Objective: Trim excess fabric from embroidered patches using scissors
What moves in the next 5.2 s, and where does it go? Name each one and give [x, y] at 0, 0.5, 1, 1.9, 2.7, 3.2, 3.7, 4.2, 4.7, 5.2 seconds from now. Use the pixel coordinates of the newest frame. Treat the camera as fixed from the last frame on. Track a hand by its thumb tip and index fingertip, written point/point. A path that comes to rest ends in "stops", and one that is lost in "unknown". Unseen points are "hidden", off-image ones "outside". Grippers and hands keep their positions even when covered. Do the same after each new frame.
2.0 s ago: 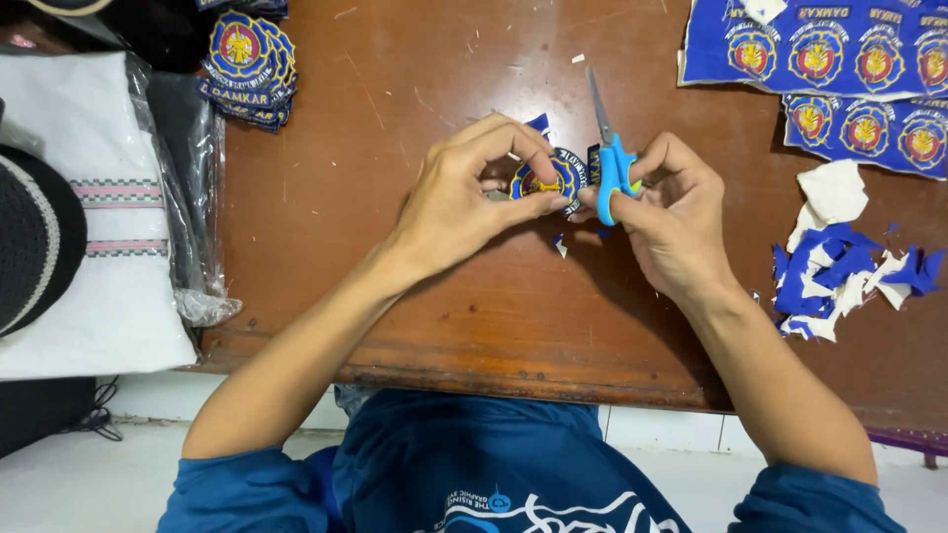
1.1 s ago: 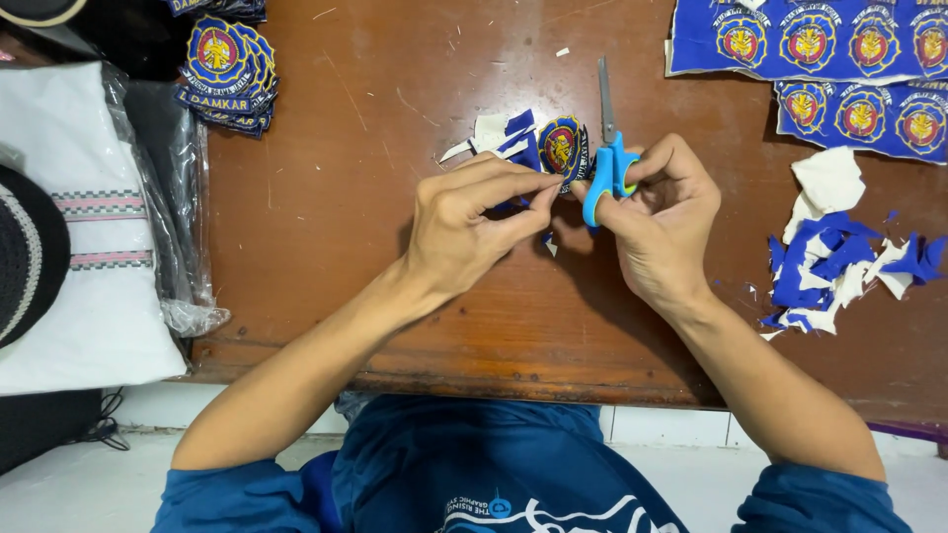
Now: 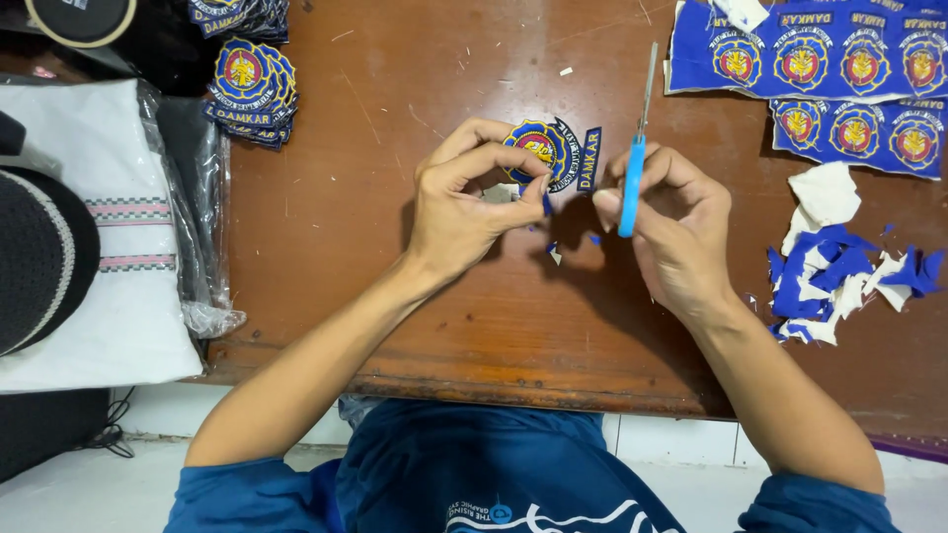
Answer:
blue-handled scissors: [638, 152] [574, 225] [573, 221] [573, 221] [569, 198] [573, 195] [583, 189] [628, 158] [625, 147] [604, 176]
embroidered DAMKAR patch: [545, 155] [505, 118] [508, 121] [510, 124] [502, 123] [503, 123] [504, 121] [499, 117] [493, 111] [504, 131]
left hand: [545, 180]/[541, 165] [516, 154]/[507, 128] [520, 155]/[508, 128] [511, 156]/[503, 124] [520, 156]/[505, 108] [525, 155]/[507, 107] [527, 154]/[506, 104] [508, 151]/[504, 108] [521, 174]/[501, 102] [509, 163]/[516, 126]
right hand: [594, 198]/[622, 200] [594, 265]/[581, 283] [593, 259]/[582, 285] [594, 262]/[589, 286] [565, 220]/[613, 221] [577, 214]/[619, 227] [584, 208]/[624, 225] [625, 174]/[662, 191] [634, 158]/[666, 157] [607, 198]/[659, 171]

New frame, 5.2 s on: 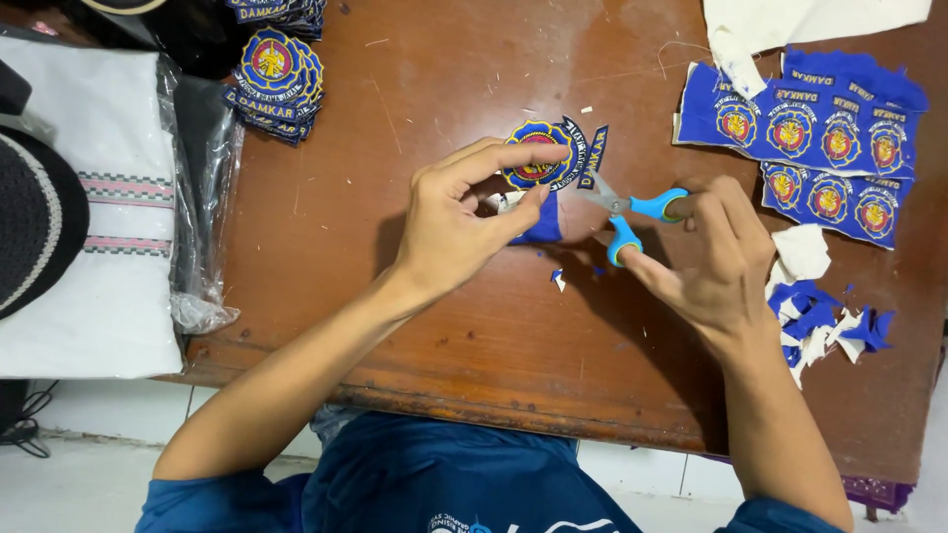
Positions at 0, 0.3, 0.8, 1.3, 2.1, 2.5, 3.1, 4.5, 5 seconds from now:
blue-handled scissors: [622, 210] [649, 203] [626, 211] [644, 207] [612, 246] [610, 253] [608, 250] [580, 251] [577, 248]
embroidered DAMKAR patch: [547, 157] [547, 158] [560, 159] [560, 158] [550, 182] [552, 195] [548, 198] [564, 200] [561, 201]
left hand: [545, 188]/[560, 154] [546, 200]/[559, 153] [555, 201]/[541, 126] [547, 191]/[542, 120] [553, 203]/[543, 136] [551, 194]/[560, 176] [553, 194]/[559, 179] [550, 180]/[560, 181] [547, 184]/[554, 188]
right hand: [623, 232]/[675, 213] [648, 210]/[685, 231] [638, 226]/[670, 229] [640, 228]/[676, 240] [604, 294]/[635, 282] [631, 302]/[604, 290] [636, 295]/[614, 298] [590, 299]/[564, 292] [580, 294]/[560, 271]

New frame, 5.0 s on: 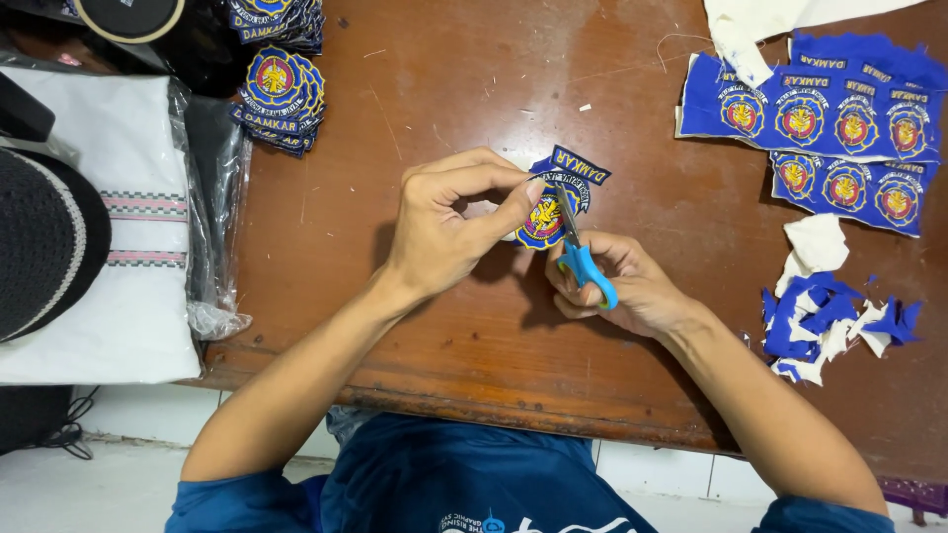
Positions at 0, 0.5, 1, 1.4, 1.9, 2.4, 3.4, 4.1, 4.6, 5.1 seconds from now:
blue-handled scissors: [576, 249] [576, 250] [627, 216] [631, 198] [609, 214] [616, 208] [588, 235] [587, 239] [635, 198] [655, 184]
embroidered DAMKAR patch: [552, 203] [544, 202] [551, 200] [580, 229] [574, 237] [571, 238] [553, 191] [552, 191] [584, 228] [595, 210]
left hand: [537, 186]/[545, 190] [535, 189]/[543, 189] [536, 185]/[549, 185] [577, 216]/[585, 191] [574, 223]/[578, 224] [571, 223]/[568, 215] [538, 175]/[537, 168] [537, 175]/[535, 168] [564, 212]/[566, 203] [533, 190]/[539, 159]
right hand: [580, 295]/[560, 272] [576, 296]/[570, 280] [594, 256]/[619, 256] [590, 229]/[632, 248] [583, 242]/[624, 254] [588, 234]/[628, 249] [614, 260]/[600, 305] [607, 267]/[601, 304] [595, 227]/[634, 260] [609, 210]/[646, 244]

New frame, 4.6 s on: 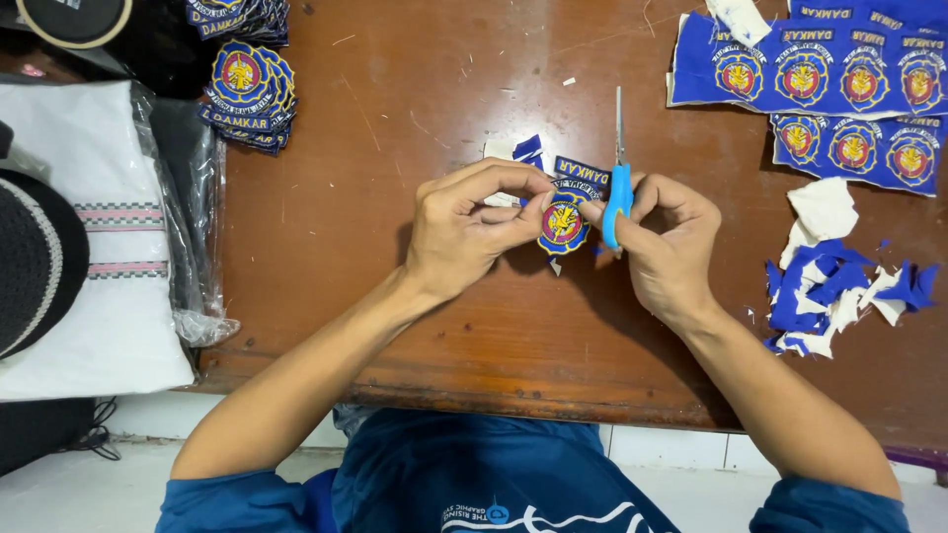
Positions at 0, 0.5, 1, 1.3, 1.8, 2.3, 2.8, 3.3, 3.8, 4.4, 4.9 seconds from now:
blue-handled scissors: [621, 176] [641, 160] [644, 172] [619, 181] [608, 187] [603, 191] [580, 221] [572, 223] [569, 223] [567, 218] [576, 210]
embroidered DAMKAR patch: [567, 212] [580, 191] [559, 203] [563, 218] [562, 221] [547, 225] [520, 189] [516, 189] [515, 191] [529, 175] [536, 173]
left hand: [545, 197]/[545, 187] [512, 175]/[514, 142] [548, 193]/[552, 166] [558, 207]/[561, 189] [553, 201]/[560, 203] [552, 203]/[549, 198] [522, 165]/[518, 162] [520, 163]/[516, 160] [522, 165]/[520, 163] [512, 152]/[517, 145] [518, 153]/[522, 142]
right hand: [581, 209]/[623, 241] [594, 190]/[635, 224] [595, 197]/[630, 226] [582, 211]/[625, 234] [576, 215]/[615, 239] [573, 218]/[613, 240] [600, 252]/[592, 293] [586, 250]/[583, 289] [576, 255]/[582, 286] [592, 242]/[582, 291] [613, 220]/[595, 282]

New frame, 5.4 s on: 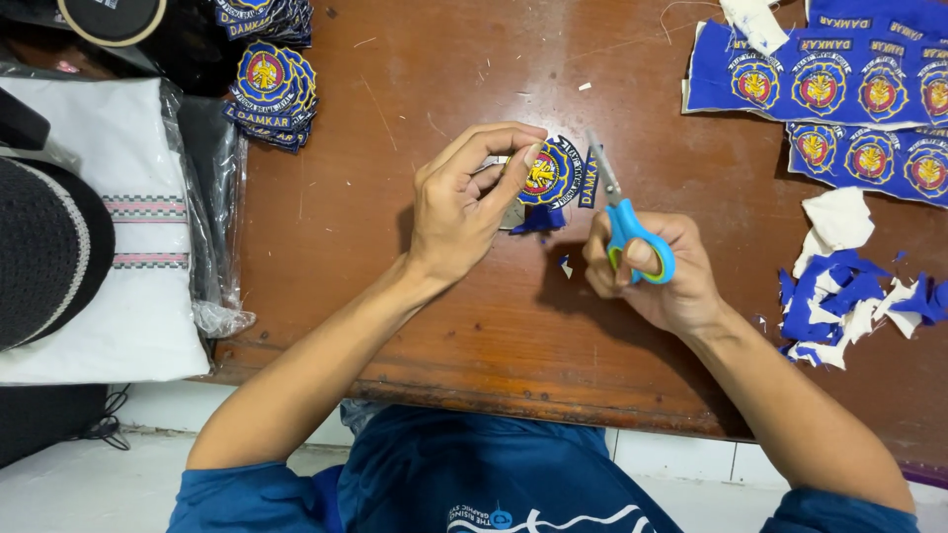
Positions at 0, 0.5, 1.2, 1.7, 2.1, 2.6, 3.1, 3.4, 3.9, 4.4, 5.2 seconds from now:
blue-handled scissors: [619, 212] [657, 167] [648, 182] [635, 182] [633, 187] [629, 190] [634, 184] [640, 176] [635, 176] [638, 175] [626, 190]
embroidered DAMKAR patch: [554, 173] [594, 187] [577, 202] [584, 232] [589, 240] [581, 240] [581, 230] [583, 225] [579, 224] [578, 216] [578, 215]
left hand: [531, 154]/[537, 144] [524, 155]/[534, 150] [563, 197]/[568, 171] [576, 208]/[587, 189] [576, 213]/[585, 211] [574, 203]/[574, 203] [559, 194]/[558, 187] [507, 147]/[521, 139] [564, 193]/[573, 195] [576, 215]/[575, 164] [567, 207]/[573, 208]
right hand: [622, 242]/[619, 278] [603, 196]/[650, 234] [600, 209]/[641, 242] [590, 220]/[640, 248] [588, 219]/[635, 245] [586, 220]/[630, 246] [591, 211]/[638, 239] [599, 203]/[645, 230] [593, 203]/[641, 231] [596, 205]/[642, 232] [586, 222]/[626, 248]

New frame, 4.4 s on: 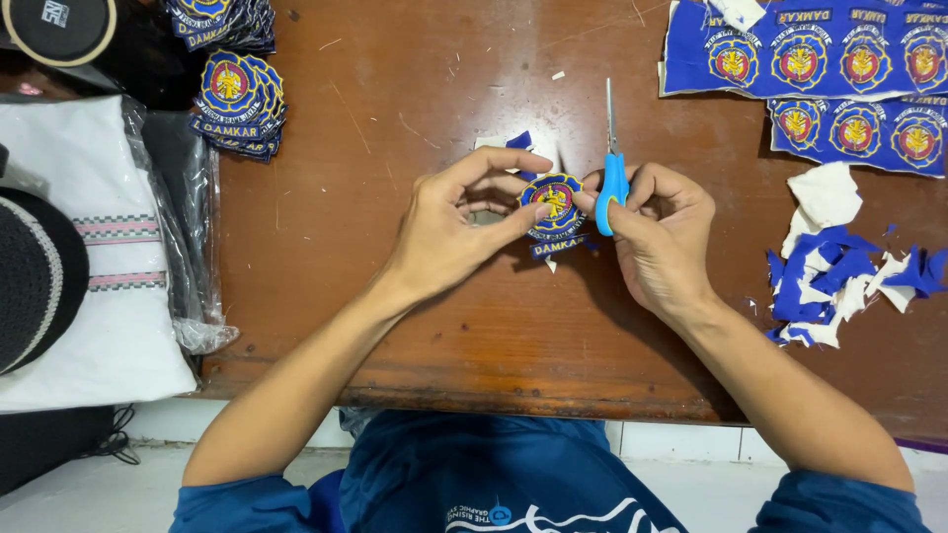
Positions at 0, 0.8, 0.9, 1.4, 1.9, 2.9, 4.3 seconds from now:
blue-handled scissors: [613, 164] [602, 180] [601, 181] [608, 172] [564, 223] [564, 213] [572, 208]
embroidered DAMKAR patch: [554, 210] [554, 209] [553, 211] [545, 203] [527, 169] [527, 166] [529, 160]
left hand: [550, 210]/[545, 157] [540, 202]/[545, 203] [539, 198]/[539, 203] [533, 196]/[528, 187] [502, 165]/[501, 154] [500, 162]/[502, 152] [497, 153]/[498, 142]
right hand: [573, 197]/[621, 222] [564, 215]/[606, 239] [565, 216]/[605, 239] [566, 209]/[605, 236] [579, 245]/[583, 289] [579, 232]/[587, 278] [590, 230]/[591, 277]

